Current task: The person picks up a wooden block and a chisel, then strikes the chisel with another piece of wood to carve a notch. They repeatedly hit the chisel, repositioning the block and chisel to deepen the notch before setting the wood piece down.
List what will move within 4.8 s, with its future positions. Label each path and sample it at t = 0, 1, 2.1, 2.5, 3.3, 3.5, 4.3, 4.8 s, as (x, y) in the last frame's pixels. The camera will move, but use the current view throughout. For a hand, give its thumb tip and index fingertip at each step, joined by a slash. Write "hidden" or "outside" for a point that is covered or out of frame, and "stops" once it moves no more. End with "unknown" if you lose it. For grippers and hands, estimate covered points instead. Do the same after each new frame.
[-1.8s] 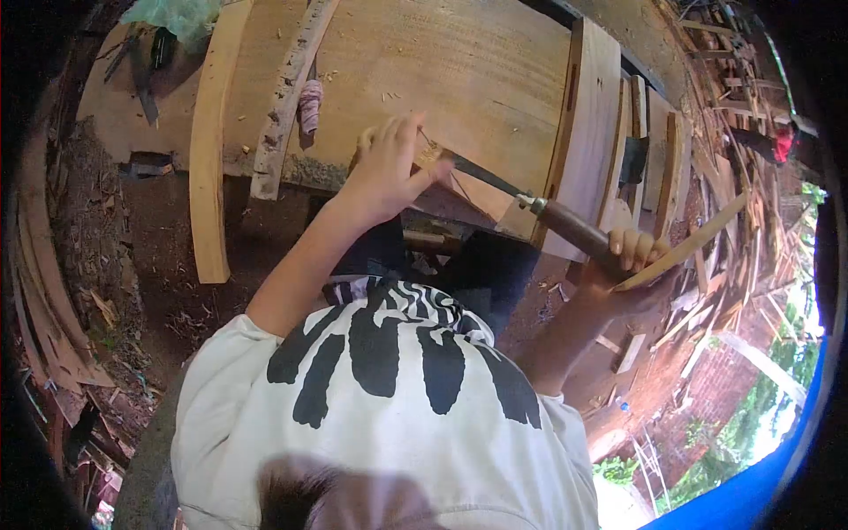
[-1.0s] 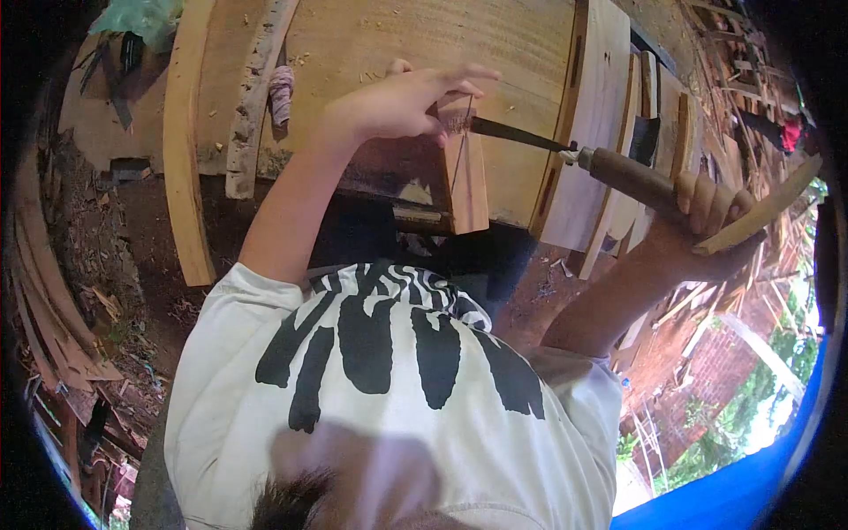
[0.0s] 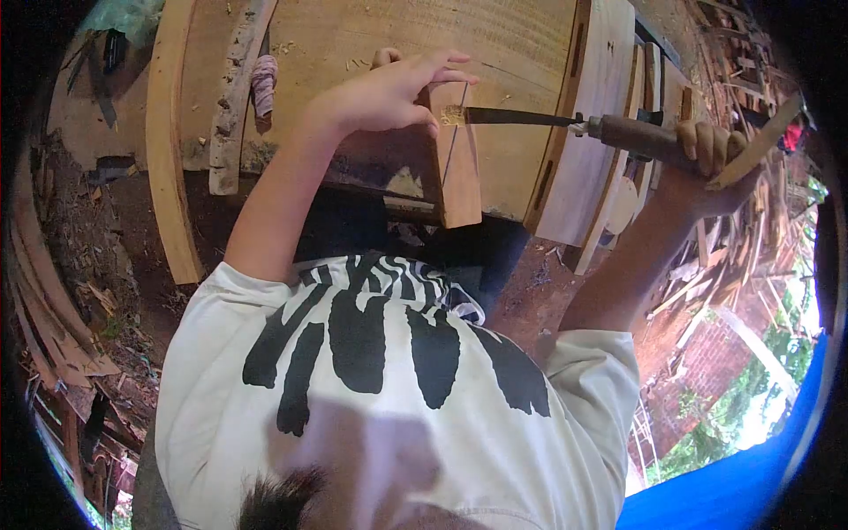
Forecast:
notched wooden block: (454, 155) (464, 153) (463, 152) (461, 151) (472, 176) stops
wood-handled chisel: (596, 127) (606, 140) (602, 119) (597, 96) (601, 91) (592, 63) (595, 78) (588, 86)
flat wooden striking stick: (758, 146) (767, 192) (763, 127) (756, 82) (751, 85) (793, 147) (736, 145) (760, 166)
left hand: (430, 125)/(470, 59) (440, 123)/(466, 70) (435, 124)/(465, 70) (433, 125)/(467, 71) (656, 122)/(627, 113) (653, 97)/(631, 94) (656, 102)/(638, 98) (642, 104)/(619, 105)
right hand: (764, 176)/(742, 168) (764, 221)/(742, 205) (768, 153)/(747, 157) (776, 104)/(750, 93) (771, 112)/(749, 75) (801, 179)/(795, 155) (743, 186)/(739, 172) (772, 184)/(754, 172)

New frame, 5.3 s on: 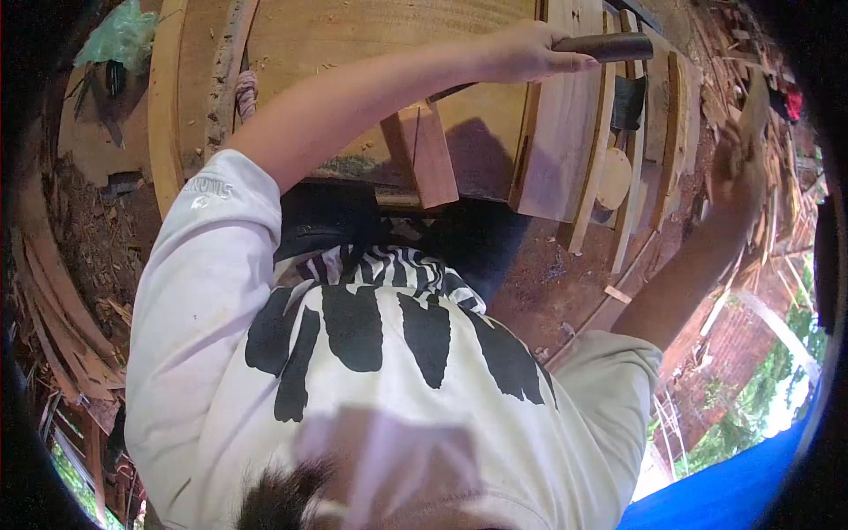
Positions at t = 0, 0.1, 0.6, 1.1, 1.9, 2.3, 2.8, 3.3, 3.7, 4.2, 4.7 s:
notched wooden block: (424, 150) (424, 150) (424, 150) (424, 150) (424, 150) (424, 150) (424, 150) (366, 156) (373, 158) (378, 152) (378, 149)
wood-handled chisel: (537, 57) (537, 59) (536, 63) (531, 68) (521, 69) (520, 72) (388, 17) (221, 110) (250, 89) (260, 86) (271, 67)
flat wooden striking stick: (751, 126) (673, 73) (668, 97) (662, 101) (644, 104) (666, 109) (547, 175) (429, 157) (421, 161) stops
left hand: (595, 73)/(577, 69) (596, 73)/(576, 69) (594, 79)/(561, 76) (586, 83)/(557, 79) (578, 84)/(549, 83) (574, 91)/(541, 86) outside (215, 76)/(220, 82) (252, 48)/(225, 63) (260, 45)/(230, 65) (265, 28)/(232, 43)
right hand: (755, 122)/(738, 110) (715, 119)/(701, 113) (703, 129)/(684, 128) (706, 137)/(690, 132) (686, 138)/(670, 133) (654, 146)/(631, 142) (536, 201)/(543, 178) (417, 202)/(421, 174) (408, 207)/(412, 177) (400, 209)/(405, 182) (398, 210)/(404, 175)

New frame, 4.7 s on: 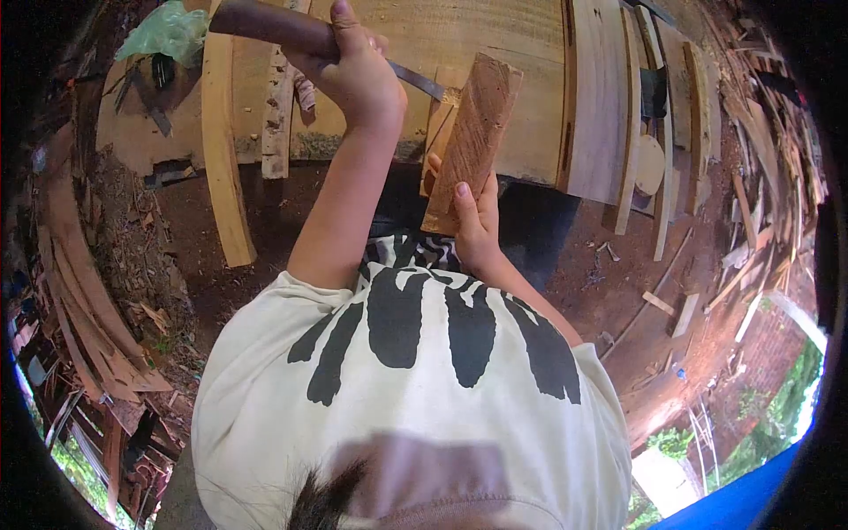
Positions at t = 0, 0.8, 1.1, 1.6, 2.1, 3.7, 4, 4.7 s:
notched wooden block: (439, 130) (438, 131) (437, 132) (415, 126) (428, 125) (428, 125) (428, 125) (420, 152)
wood-handled chisel: (343, 46) (341, 55) (342, 52) (365, 13) (387, 10) hidden (380, 11) (322, 96)
flat wooden striking stick: (473, 142) (474, 142) (474, 142) (449, 126) (541, 131) hidden hidden (456, 161)
left hand: (341, 10)/(304, 24) (330, 18)/(290, 33) (332, 16)/(292, 29) outside outside unknown
right hand: (460, 185)/(462, 155) (466, 183)/(467, 152) (469, 182)/(467, 149) (448, 160)/(442, 131) (531, 159)/(530, 145) unknown

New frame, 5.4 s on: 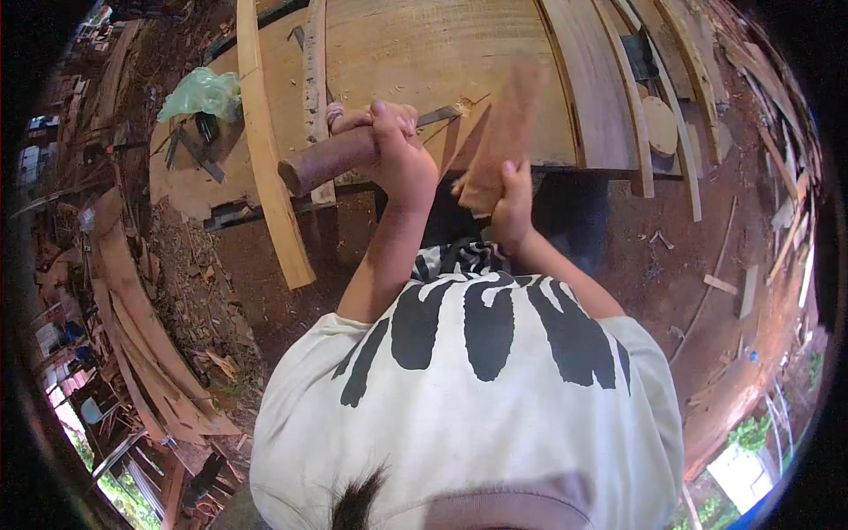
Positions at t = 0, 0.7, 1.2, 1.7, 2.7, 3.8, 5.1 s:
wood-handled chisel: (384, 138) (374, 135) (367, 126) (364, 139) (368, 149) (379, 153) (369, 142)
flat wooden striking stick: (504, 135) (497, 62) (511, 92) (511, 91) (188, 223) (225, 244) (108, 280)
left hand: (377, 104)/(374, 116) (359, 103)/(363, 116) (365, 95)/(349, 100) (351, 118)/(344, 124) (380, 126)/(355, 128) (384, 114)/(382, 128) (361, 112)/(360, 126)
right hand: (505, 162)/(496, 140) (503, 76)/(487, 73) (520, 115)/(507, 113) (520, 110)/(505, 97) (129, 239)/(117, 203) (332, 206)/(280, 175) (348, 180)/(285, 172)

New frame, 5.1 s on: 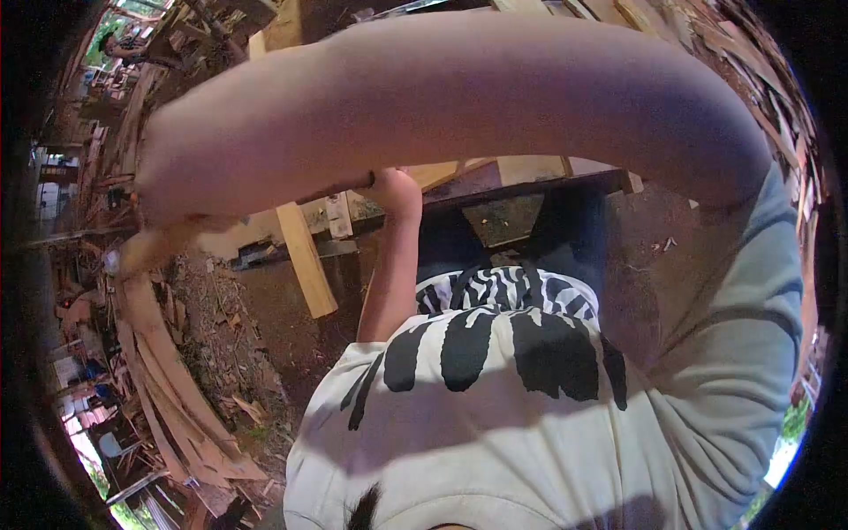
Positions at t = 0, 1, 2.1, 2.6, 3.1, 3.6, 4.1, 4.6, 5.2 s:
notched wooden block: (447, 175) (441, 169) (426, 155) stops
wood-handled chisel: (378, 178) (377, 178) (378, 177) (471, 136) (551, 136) (557, 128) (555, 120) (552, 117) (552, 123)
flat wooden striking stick: (166, 242) (450, 59) (511, 77) (619, 164) (645, 174) (677, 163) (677, 157) (684, 149) (700, 158)
left hand: (369, 151)/(368, 164) (379, 159)/(360, 165) (363, 158)/(353, 165) (500, 132)/(474, 111) (577, 140)/(576, 117) (593, 131)/(578, 121) (590, 121)/(575, 109) (586, 116)/(571, 103) (583, 124)/(571, 112)
right hand: (350, 178)/(306, 178) (473, 91)/(467, 90) (510, 109)/(504, 107) (585, 188)/(602, 173) (619, 203)/(636, 183) (664, 206)/(673, 182) (673, 194)/(674, 178) (682, 190)/(680, 171) (705, 210)/(684, 178)

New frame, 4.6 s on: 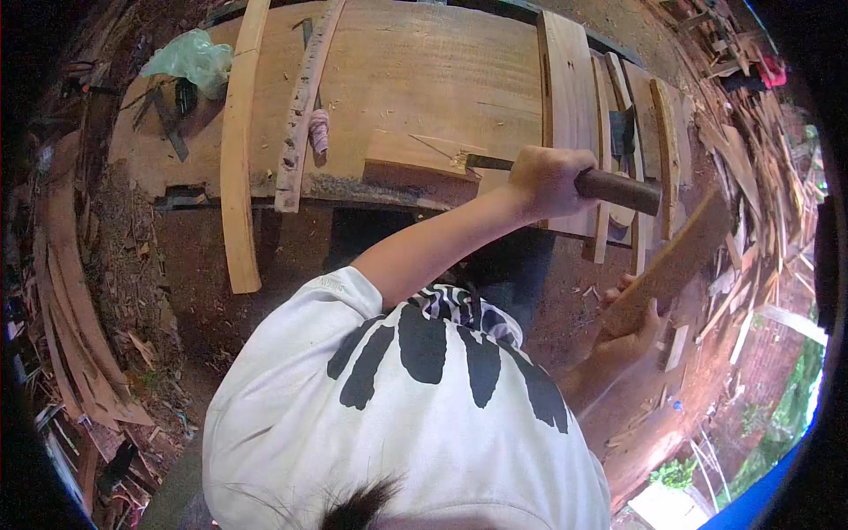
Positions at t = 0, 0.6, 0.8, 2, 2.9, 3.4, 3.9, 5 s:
flat wooden striking stick: (669, 265) (682, 285) (681, 272) (695, 276) (696, 282) (675, 275) (700, 307) (660, 230)
left hand: (595, 193)/(588, 175) (589, 199)/(585, 184) (594, 200)/(583, 182) (587, 199)/(580, 182) (585, 198)/(578, 182) (581, 200)/(577, 183) (576, 201)/(577, 185) (577, 190)/(575, 177)
right hand: (653, 300)/(655, 278) (667, 329)/(658, 290) (650, 313)/(644, 288) (668, 305)/(681, 292) (667, 314)/(679, 303) (662, 302)/(670, 292) (660, 312)/(669, 303) (660, 270)/(659, 257)

